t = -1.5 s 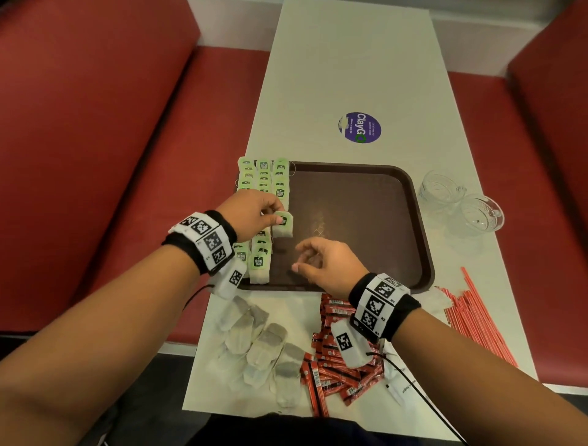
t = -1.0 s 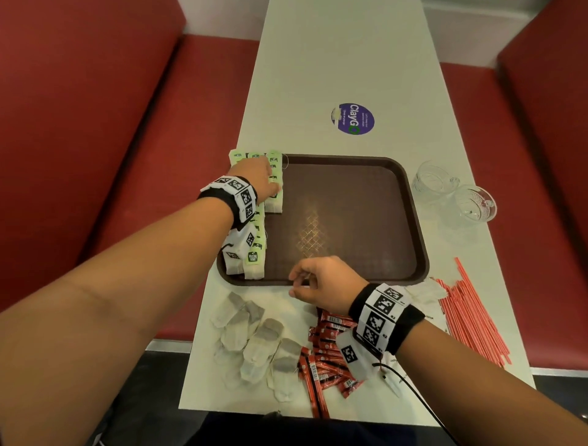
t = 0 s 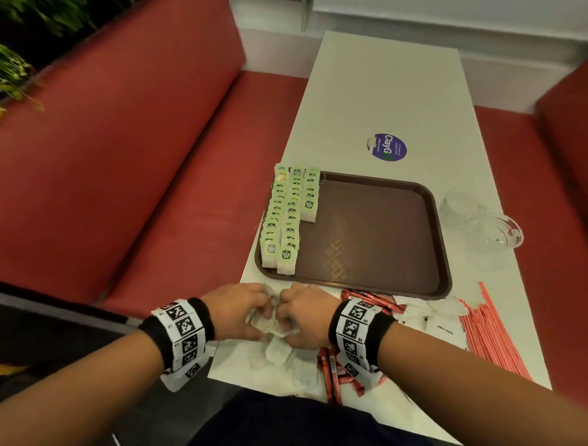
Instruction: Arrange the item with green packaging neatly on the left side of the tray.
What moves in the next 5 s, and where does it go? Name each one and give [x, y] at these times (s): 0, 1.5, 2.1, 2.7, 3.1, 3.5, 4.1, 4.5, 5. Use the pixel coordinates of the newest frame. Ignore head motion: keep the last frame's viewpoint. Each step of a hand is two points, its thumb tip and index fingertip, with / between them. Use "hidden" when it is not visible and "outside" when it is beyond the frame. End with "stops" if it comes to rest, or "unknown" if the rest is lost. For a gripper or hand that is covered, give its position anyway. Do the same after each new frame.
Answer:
small bunch of green-tagged tea bags: [268, 319] [356, 253] [332, 229] [333, 232] [347, 229] [356, 231] [365, 220] [358, 225] [357, 219]
green-tagged tea bag: hidden hidden [311, 231] [303, 224] [309, 214] [311, 222] hidden hidden hidden
green-tagged tea bag: hidden hidden hidden hidden hidden hidden hidden [339, 225] [309, 225]
left hand: [267, 339]/[268, 317] [350, 263]/[354, 265] [311, 222]/[313, 222] [301, 217]/[302, 214] [310, 206]/[306, 194] [318, 210]/[302, 199] [355, 215]/[354, 217] [337, 215]/[341, 217] [307, 215]/[307, 214]
right hand: [284, 341]/[289, 330] [350, 256]/[351, 245] [313, 239]/[322, 234] [317, 232]/[322, 238] [342, 237]/[340, 227] [349, 233]/[346, 230] [351, 226]/[352, 218] [343, 231]/[343, 228] [348, 216]/[348, 225]

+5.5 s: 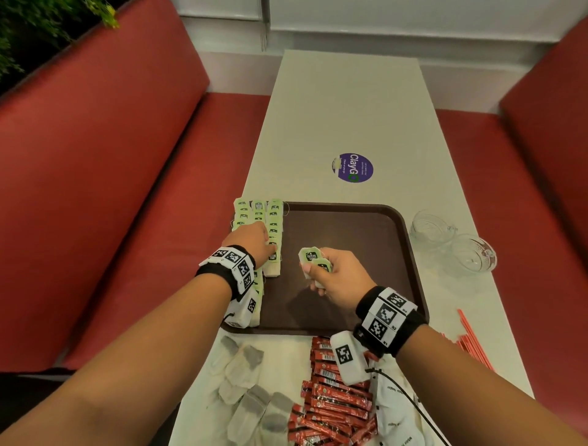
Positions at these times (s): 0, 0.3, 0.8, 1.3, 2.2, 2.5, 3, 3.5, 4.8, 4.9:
small bunch of green-tagged tea bags: [315, 261] [315, 264] [317, 263] [317, 268] [313, 274] [311, 271] [302, 271] [271, 284] [271, 274] [271, 274]
green-tagged tea bag: hidden hidden [308, 257] [293, 257] [275, 277] [274, 277] hidden hidden hidden hidden
left hand: [274, 244]/[264, 239] [282, 253]/[265, 245] [304, 257]/[303, 255] [286, 250]/[286, 252] [283, 257]/[266, 244] [285, 259]/[268, 247] [295, 261]/[295, 262] [270, 267]/[271, 270] [244, 399]/[246, 391] [248, 436]/[247, 412]
right hand: [304, 262]/[306, 269] [307, 267]/[304, 266] [301, 261]/[303, 267] [296, 264]/[302, 267] [306, 272]/[311, 273] [304, 270]/[305, 273] [296, 276]/[302, 276] [303, 335]/[306, 318] [268, 415]/[279, 389] [268, 441]/[282, 408]

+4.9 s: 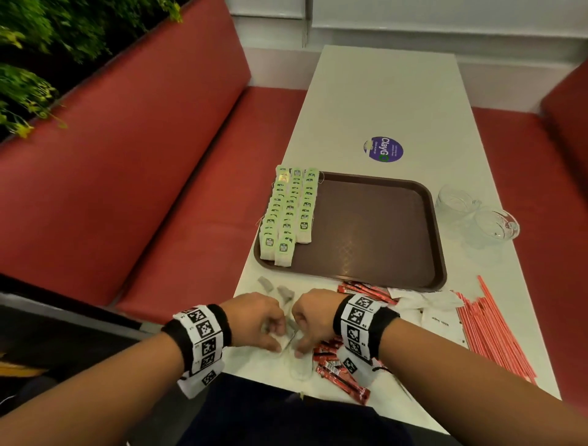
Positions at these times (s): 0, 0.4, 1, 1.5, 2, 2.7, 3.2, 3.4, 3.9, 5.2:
green-tagged tea bag: hidden hidden [292, 284] [304, 255] [304, 235] [325, 221] [327, 191] [329, 185] [322, 169] [304, 212]
green-tagged tea bag: hidden hidden [320, 274] [323, 256] hidden hidden hidden hidden [323, 240] [337, 227]
left hand: [280, 349]/[279, 334] [279, 348]/[285, 331] [297, 280]/[298, 275] [306, 245]/[308, 247] [303, 226]/[305, 223] [323, 213]/[325, 213] [322, 185]/[326, 183] [325, 179]/[329, 176] [316, 160]/[322, 156] [321, 212]/[319, 214]
right hand: [297, 354]/[310, 331] [304, 328]/[307, 325] [333, 278]/[315, 268] [308, 260]/[309, 257] [338, 251]/[331, 251] [318, 257]/[317, 254] [310, 256]/[319, 230] [307, 241]/[324, 220] [312, 235]/[318, 248] [338, 223]/[344, 234]

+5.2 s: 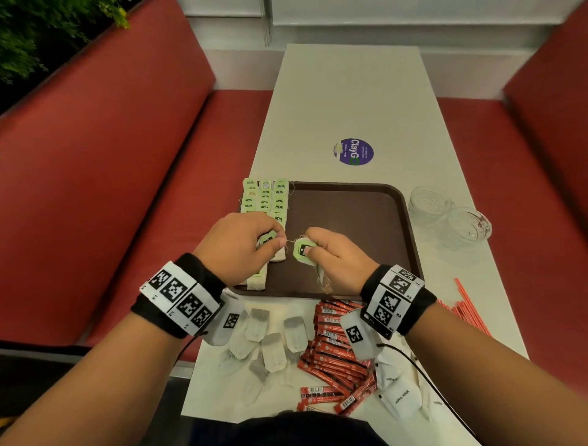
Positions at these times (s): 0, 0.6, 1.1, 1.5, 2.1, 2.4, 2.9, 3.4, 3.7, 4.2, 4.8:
green-tagged tea bag: [267, 240] [264, 239] [235, 214] [236, 210] [238, 212] [241, 227] [268, 234] [263, 239] [258, 235] [262, 233] [265, 233]
green-tagged tea bag: [305, 251] [301, 255] [319, 243] [316, 247] [313, 249] [309, 236] [299, 233] [289, 245] [289, 240] [294, 230] [298, 225]
left hand: [285, 238]/[284, 240] [277, 241]/[278, 244] [242, 215]/[244, 205] [234, 206]/[241, 192] [226, 203]/[246, 202] [272, 234]/[257, 234] [295, 235]/[288, 232] [287, 240]/[278, 244] [284, 235]/[276, 239] [290, 228]/[289, 231] [296, 231]/[287, 235]
right hand: [305, 247]/[313, 257] [302, 248]/[308, 261] [319, 238]/[328, 252] [315, 242]/[318, 251] [317, 249]/[310, 249] [312, 238]/[312, 244] [304, 238]/[307, 246] [311, 224]/[307, 227] [312, 238]/[310, 244] [299, 230]/[298, 241] [298, 228]/[316, 231]

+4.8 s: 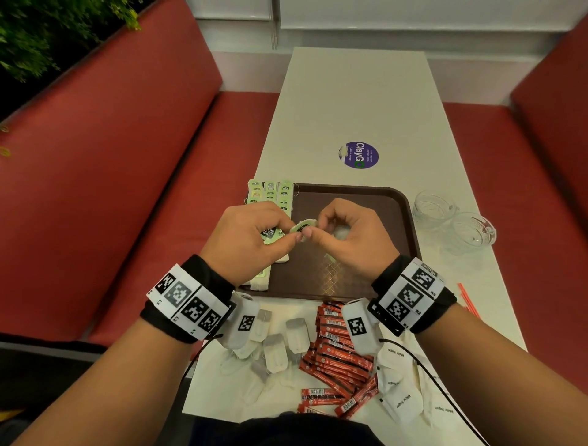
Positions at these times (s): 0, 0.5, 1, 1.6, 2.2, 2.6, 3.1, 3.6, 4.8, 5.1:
green-tagged tea bag: [304, 226] [304, 223] [289, 214] [278, 264] [278, 257] stops
green-tagged tea bag: hidden hidden [334, 260] [306, 259] [291, 265] [332, 271] [312, 263] [283, 210] [286, 223] [292, 212]
left hand: [301, 233]/[292, 236] [301, 231]/[291, 237] [279, 213]/[273, 218] [275, 260]/[273, 258] [289, 249]/[288, 232] [325, 297]/[337, 269] [317, 275]/[316, 239] [284, 203]/[287, 199] [275, 221]/[280, 217] [282, 216]/[277, 212]
right hand: [303, 229]/[321, 233] [307, 225]/[311, 231] [327, 222]/[334, 234] [337, 215]/[337, 224] [328, 212]/[329, 222] [323, 210]/[325, 219] [342, 200]/[342, 208] [320, 233]/[319, 238] [326, 232]/[325, 239] [327, 232]/[326, 242]

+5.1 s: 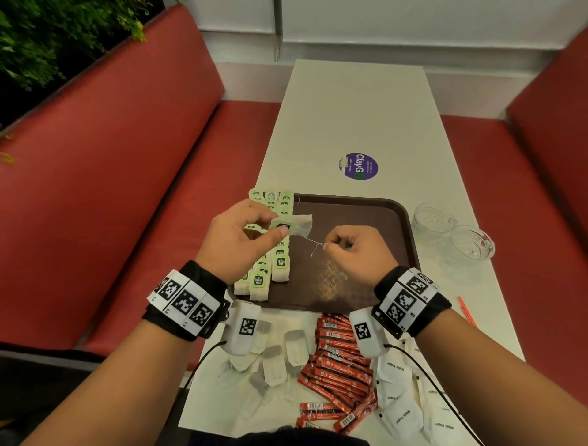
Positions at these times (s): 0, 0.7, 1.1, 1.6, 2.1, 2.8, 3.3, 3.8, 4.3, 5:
green-tagged tea bag: [293, 224] [297, 233] [307, 259] [303, 263] [304, 257] [302, 256] [294, 260] [279, 293] [280, 274] [277, 276]
tea bag with loose green tag: hidden hidden hidden hidden hidden hidden hidden [332, 253] [326, 259] [307, 261]
left hand: [284, 228]/[278, 224] [291, 228]/[297, 221] [308, 257]/[306, 232] [307, 260]/[301, 244] [301, 237]/[300, 241] [299, 243]/[297, 242] [296, 250]/[296, 249] [281, 281]/[280, 282] [283, 260]/[274, 258] [286, 235]/[283, 260]
right hand: [328, 245]/[327, 254] [324, 245]/[320, 254] [317, 239]/[313, 241] [313, 242]/[306, 246] [307, 247]/[305, 246] [302, 245]/[301, 245] [295, 248]/[294, 248] [321, 265]/[312, 245] [320, 256]/[323, 259] [309, 264]/[301, 243]

